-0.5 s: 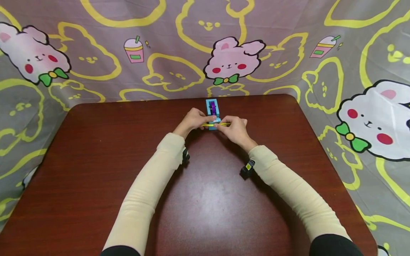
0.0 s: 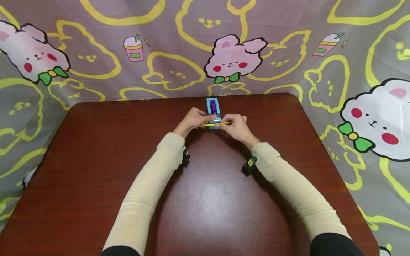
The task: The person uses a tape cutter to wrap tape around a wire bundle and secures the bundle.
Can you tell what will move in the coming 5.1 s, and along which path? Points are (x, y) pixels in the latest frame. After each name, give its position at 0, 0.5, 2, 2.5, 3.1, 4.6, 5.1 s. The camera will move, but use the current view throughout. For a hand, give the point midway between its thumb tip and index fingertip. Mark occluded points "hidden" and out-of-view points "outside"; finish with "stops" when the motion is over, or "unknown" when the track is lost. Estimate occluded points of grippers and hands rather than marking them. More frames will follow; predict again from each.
yellow wire bundle: (218, 124) (217, 124) (218, 128) (217, 130) (217, 130) (216, 134) (214, 135)
left hand: (213, 120) (213, 120) (206, 128) (205, 133) (206, 132) (205, 135) (200, 136)
right hand: (218, 126) (218, 126) (220, 130) (218, 132) (218, 128) (213, 138) (219, 141)

